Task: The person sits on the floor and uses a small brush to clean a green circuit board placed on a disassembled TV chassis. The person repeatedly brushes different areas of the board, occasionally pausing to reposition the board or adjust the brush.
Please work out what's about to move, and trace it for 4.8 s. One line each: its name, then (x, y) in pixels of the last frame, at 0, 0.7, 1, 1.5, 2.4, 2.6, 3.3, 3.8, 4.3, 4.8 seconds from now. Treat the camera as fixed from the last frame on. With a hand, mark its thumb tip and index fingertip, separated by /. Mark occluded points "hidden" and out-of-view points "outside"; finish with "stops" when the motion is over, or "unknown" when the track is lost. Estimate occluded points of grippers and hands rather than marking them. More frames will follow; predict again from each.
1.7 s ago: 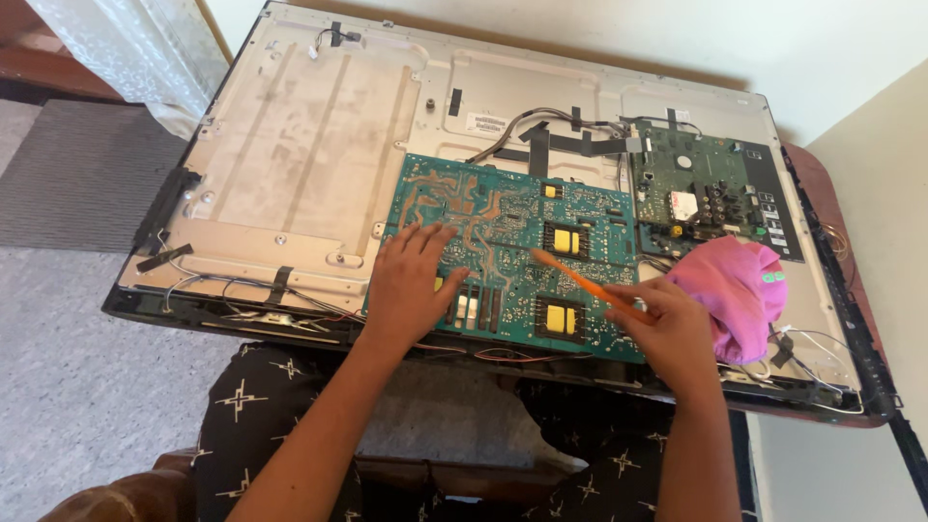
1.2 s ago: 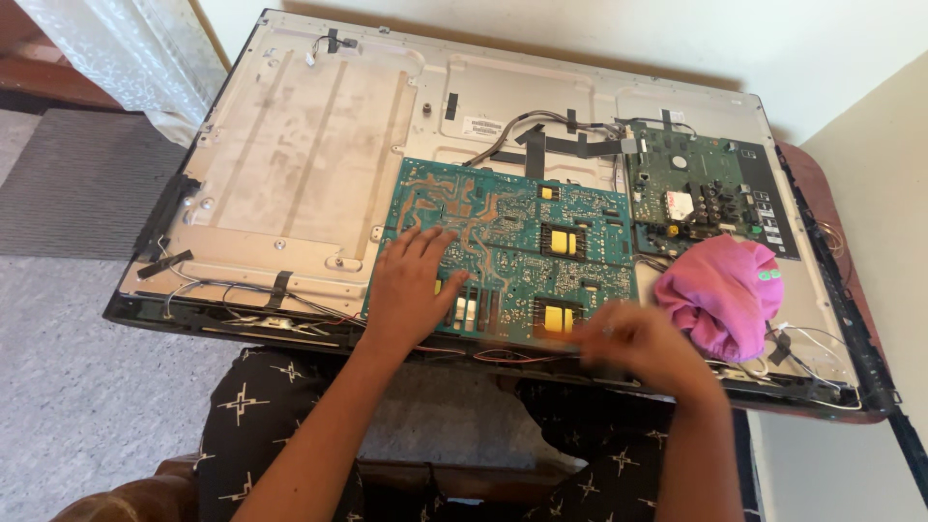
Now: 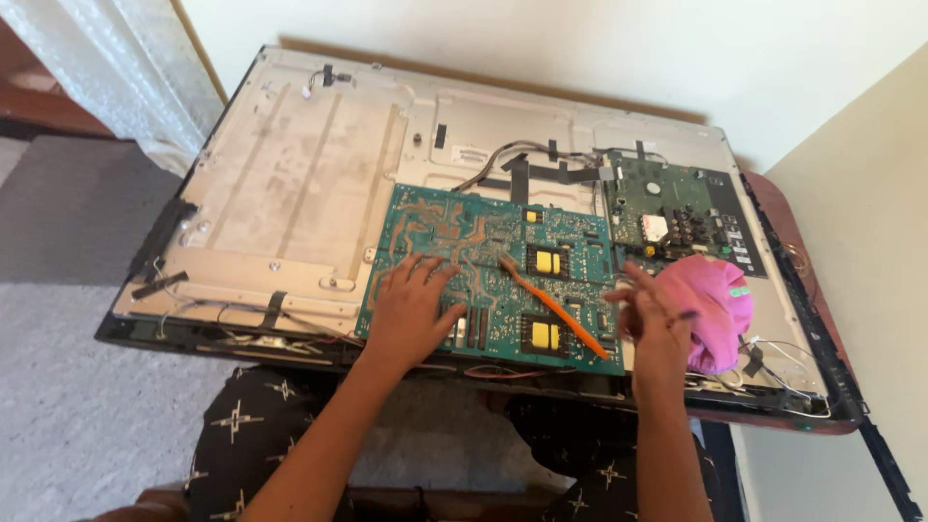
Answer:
thin white-tipped swab: (673, 316) (562, 327) (522, 332) (523, 335) (520, 338) (519, 335) (526, 341) (524, 316) (517, 310) (531, 313)
left hand: (463, 309)/(453, 268) (479, 340)/(474, 282) (479, 340)/(474, 283) (479, 340)/(463, 270) (480, 343)/(464, 275) stops
right hand: (637, 295)/(622, 273) (504, 334)/(504, 320) (504, 333)/(504, 319) (497, 328)/(499, 321) (498, 330)/(498, 318) (499, 324)/(501, 312) (501, 328)/(503, 319) (498, 312)/(499, 306) (495, 307)/(497, 301) (503, 311)/(504, 304)

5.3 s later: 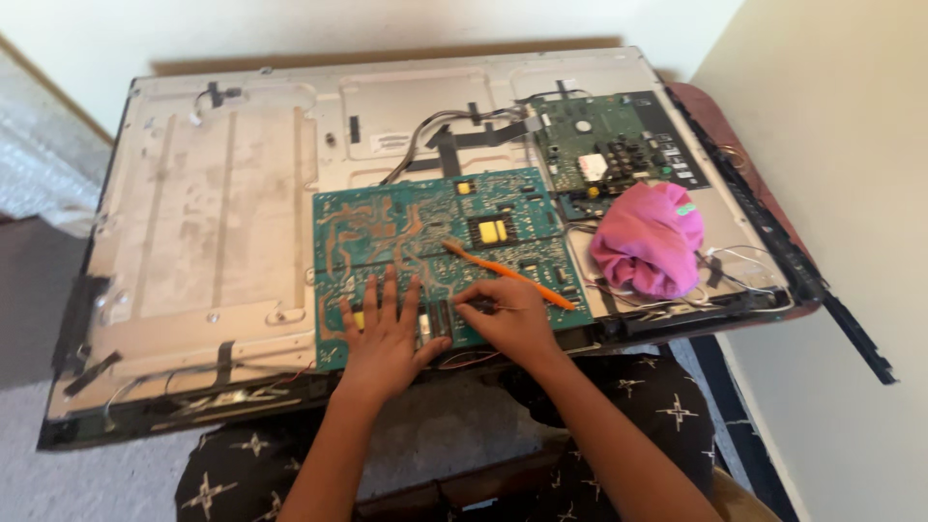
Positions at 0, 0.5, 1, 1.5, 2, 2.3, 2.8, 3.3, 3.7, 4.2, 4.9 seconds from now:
orange toothbrush: (509, 274) (509, 274) (509, 274) (509, 274) (509, 274) (505, 272) (504, 261) (506, 344) (503, 342) (504, 302) (482, 351)
thin white-tipped swab: (487, 304) (486, 304) (483, 315) (484, 312) (493, 313) (561, 292) (534, 280) (565, 315) (563, 309) (555, 314) (545, 321)
left hand: (447, 341)/(414, 279) (448, 342)/(413, 278) (449, 342)/(412, 277) (450, 342)/(413, 278) (449, 342)/(413, 278) (449, 340)/(412, 276) (448, 339)/(409, 274) (429, 316)/(386, 252) (406, 284)/(368, 239) (388, 274)/(361, 240) (392, 277)/(369, 241)
right hand: (459, 307)/(459, 298) (462, 307)/(463, 296) (458, 317)/(458, 307) (464, 318)/(462, 308) (464, 319)/(462, 312) (516, 280)/(502, 267) (526, 285)/(520, 263) (546, 344)/(527, 334) (539, 340)/(528, 332) (520, 311)/(513, 300) (522, 348)/(510, 336)

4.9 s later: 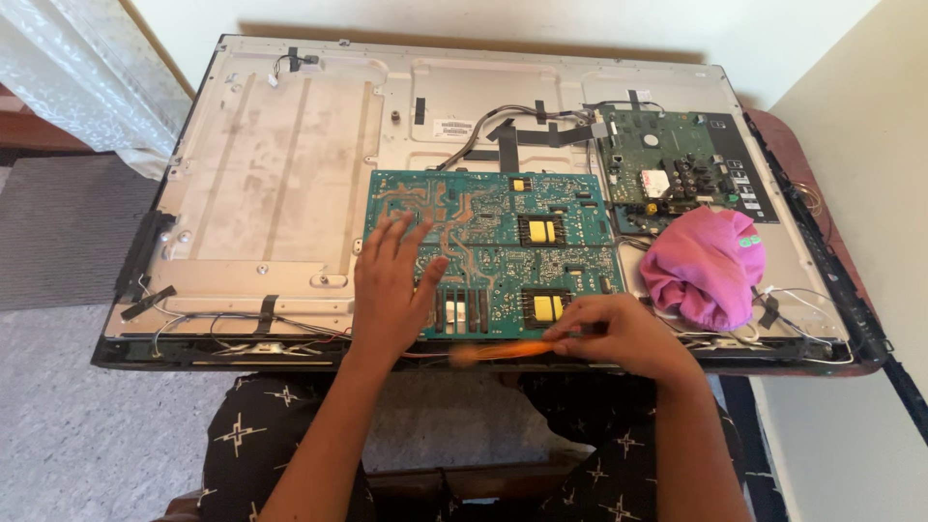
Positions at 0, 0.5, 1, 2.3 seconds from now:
orange toothbrush: (518, 349) (560, 246) (567, 255) (567, 255)
thin white-tipped swab: (587, 331) (556, 278) (553, 301) (525, 327)
left hand: (445, 260)/(426, 222) (473, 317)/(460, 261) (479, 328)/(463, 264) (480, 328)/(469, 264)
right hand: (560, 354)/(549, 339) (565, 283)/(557, 271) (526, 293)/(536, 283) (500, 317)/(500, 302)

